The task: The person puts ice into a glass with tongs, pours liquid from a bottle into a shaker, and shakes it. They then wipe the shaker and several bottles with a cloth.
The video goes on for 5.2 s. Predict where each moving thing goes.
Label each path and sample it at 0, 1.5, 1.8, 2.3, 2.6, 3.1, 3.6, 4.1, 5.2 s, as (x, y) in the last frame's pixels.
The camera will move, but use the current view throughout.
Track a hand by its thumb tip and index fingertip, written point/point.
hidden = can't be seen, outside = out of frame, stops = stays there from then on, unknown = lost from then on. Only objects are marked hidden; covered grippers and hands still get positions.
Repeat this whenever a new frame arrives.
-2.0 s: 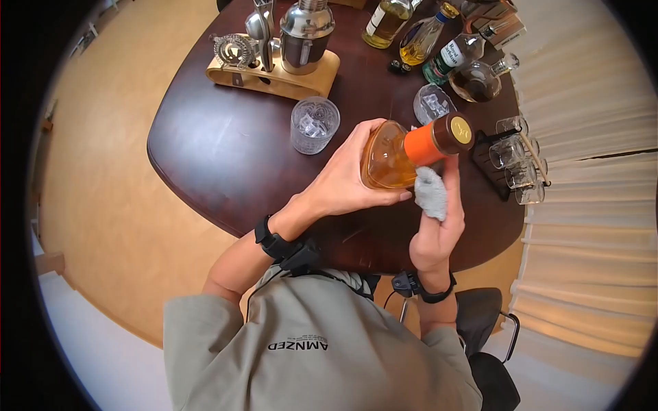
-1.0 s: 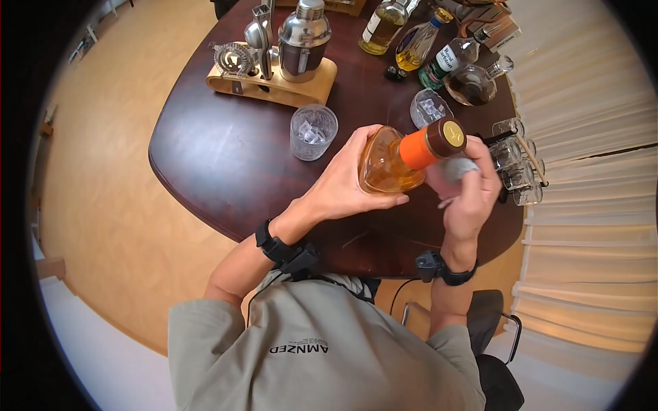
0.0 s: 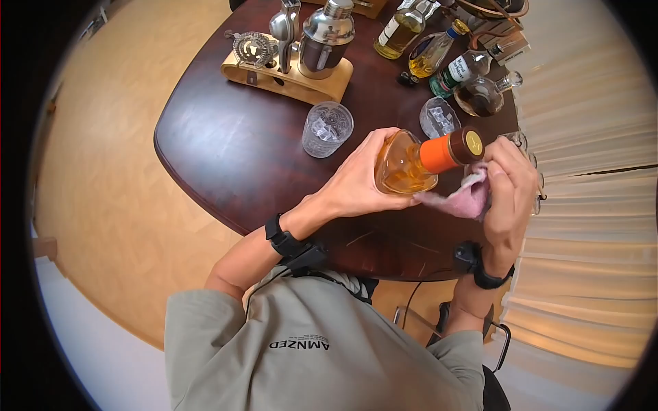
grey and pink cloth: (463, 197) (477, 175) (487, 169) (482, 173) (481, 179) (478, 185) (482, 186) (480, 194) (467, 191)
right hand: (479, 163)/(482, 167) (457, 162)/(487, 140) (460, 169)/(484, 137) (463, 166)/(482, 135) (453, 167)/(486, 145) (469, 171)/(465, 120) (468, 167)/(471, 128) (463, 173)/(468, 133) (444, 157)/(475, 131)

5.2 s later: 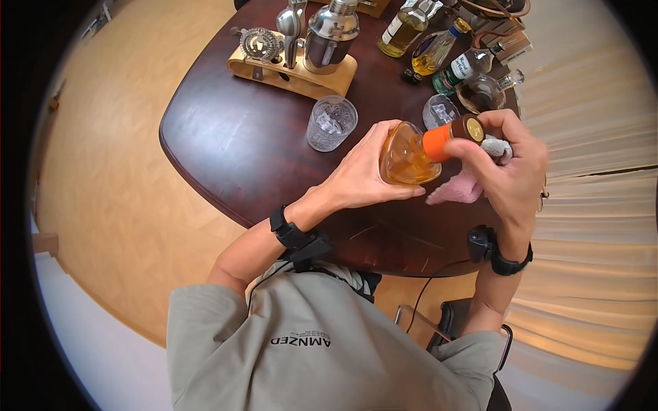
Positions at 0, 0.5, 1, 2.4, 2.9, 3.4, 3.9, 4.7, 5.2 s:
amber liquor bottle with orange neck: (418, 151) (416, 151) (407, 157) (407, 154) (408, 156) (411, 151) (454, 170) (451, 150) (431, 143)
grey and pink cloth: (469, 177) (435, 183) (418, 180) (396, 204) (391, 196) (387, 198) (415, 235) (421, 243) (423, 237)
left hand: (419, 195)/(407, 127) (420, 194)/(406, 127) (415, 193)/(403, 127) (420, 194)/(404, 134) (414, 192)/(381, 104) (417, 192)/(404, 124) (480, 132)/(476, 127) (473, 98)/(469, 110) (448, 99)/(449, 103)
right hand: (445, 142)/(475, 119) (438, 176)/(444, 154) (420, 164)/(405, 172) (411, 191)/(402, 185) (409, 181)/(398, 168) (405, 185)/(397, 173) (439, 210)/(413, 189) (448, 218)/(415, 197) (451, 222)/(418, 203)

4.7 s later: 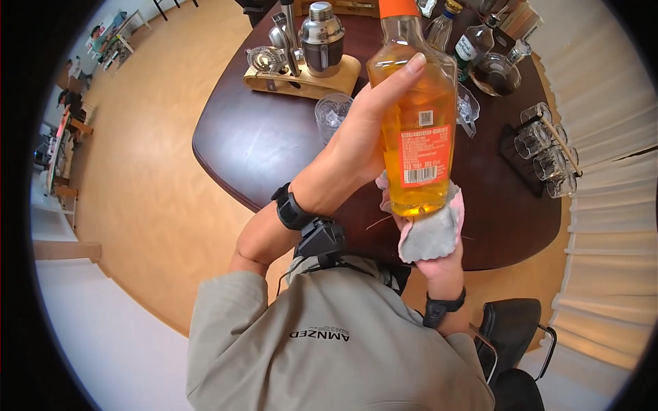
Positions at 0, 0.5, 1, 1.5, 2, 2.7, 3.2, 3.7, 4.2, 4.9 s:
amber liquor bottle with orange neck: (415, 113) (401, 112) (401, 110) (405, 121) (407, 127) (408, 133) (410, 134) (409, 135) (410, 137) (413, 140)
grey and pink cloth: (429, 226) (431, 220) (424, 216) (434, 216) (439, 214) (439, 220) (432, 221) (430, 223) stops
left hand: (413, 54)/(433, 72) (399, 65)/(417, 72) (390, 61)/(418, 69) (383, 63)/(423, 74) (391, 66)/(429, 78) (397, 67)/(427, 77) (398, 66)/(428, 77) (396, 67)/(426, 76) (398, 71)/(430, 84) (403, 77)/(432, 88)
right hand: (455, 197)/(419, 179) (459, 202)/(424, 185) (443, 199)/(407, 183) (444, 186)/(418, 169) (450, 184)/(419, 162) (479, 185)/(414, 159) (451, 196)/(411, 166) (447, 197)/(411, 168) (440, 201)/(412, 168) (414, 210)/(410, 166)

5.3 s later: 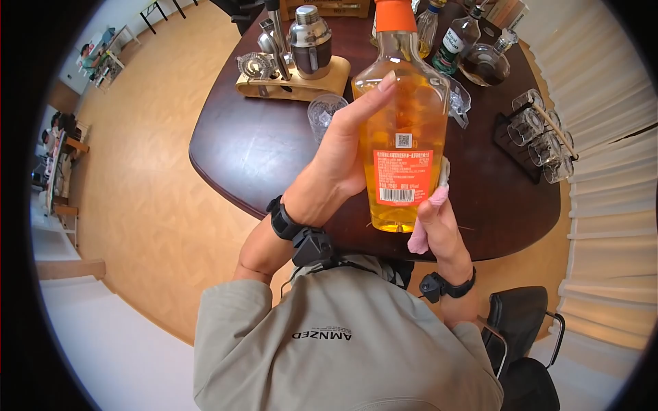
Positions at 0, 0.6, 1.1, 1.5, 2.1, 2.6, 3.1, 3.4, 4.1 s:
grey and pink cloth: (429, 214) (431, 218) (427, 217) (428, 212) (433, 200) (432, 198) (437, 188) (436, 186) (433, 182)
left hand: (383, 76)/(415, 80) (388, 74)/(419, 80) (390, 77)/(421, 84) (397, 79)/(426, 89) (419, 96)/(434, 101) (417, 96)/(432, 100) (419, 96)/(430, 97) (415, 94)/(426, 98) (415, 100)/(421, 99)
right hand: (430, 198)/(411, 165) (438, 197)/(405, 182) (432, 202)/(411, 163) (422, 203)/(411, 159) (433, 180)/(425, 153) (431, 179)/(424, 153) (431, 182)/(423, 157) (432, 180)/(424, 153) (429, 175)/(422, 150)

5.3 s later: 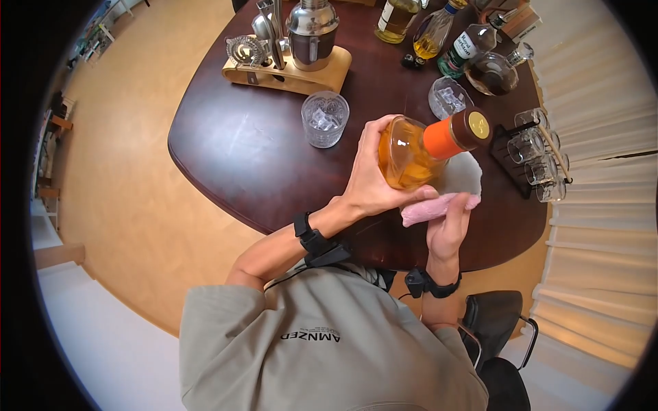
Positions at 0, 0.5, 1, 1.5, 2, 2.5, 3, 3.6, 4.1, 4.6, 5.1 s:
grey and pink cloth: (447, 193) (419, 197) (425, 193) (408, 196) (430, 198) (419, 210) (409, 216) (419, 205) (442, 201) (420, 207) (427, 201)
left hand: (430, 193)/(398, 118) (425, 187)/(399, 120) (422, 186)/(398, 122) (421, 188)/(396, 121) (421, 195)/(390, 119) (410, 195)/(391, 119) (410, 192)/(390, 121) (409, 192)/(389, 121) (410, 195)/(389, 124) (414, 192)/(388, 122) (401, 201)/(368, 131)
right hand: (465, 200)/(441, 180) (381, 217)/(419, 164) (405, 198)/(430, 160) (382, 212)/(400, 169) (409, 210)/(448, 155) (400, 222)/(430, 172) (395, 216)/(430, 173) (391, 218)/(418, 175) (458, 202)/(461, 169) (389, 218)/(421, 170) (404, 202)/(427, 161)

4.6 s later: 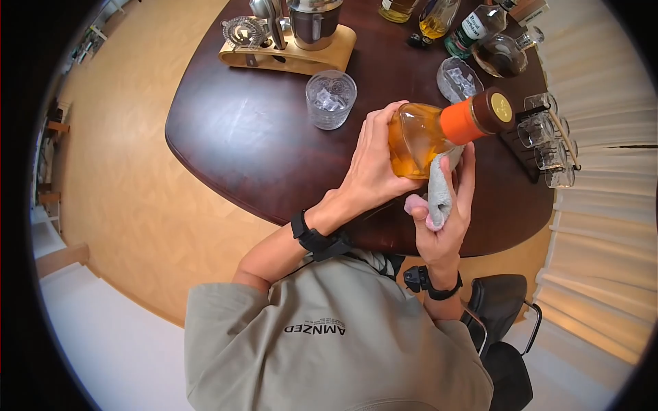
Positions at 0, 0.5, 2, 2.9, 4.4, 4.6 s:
amber liquor bottle with orange neck: (429, 136) (424, 138) (427, 132) (432, 136) (406, 122) (405, 111)
grey and pink cloth: (437, 192) (444, 187) (396, 160) (415, 191) (412, 194) (414, 209)
left hand: (428, 176)/(401, 101) (414, 185)/(380, 111) (412, 170)/(419, 100) (422, 180)/(421, 101) (426, 167)/(408, 96) (427, 156)/(406, 80)
right hand: (405, 204)/(438, 153) (420, 187)/(444, 143) (375, 205)/(373, 154) (383, 215)/(410, 179) (388, 211)/(399, 184) (403, 231)/(409, 202)

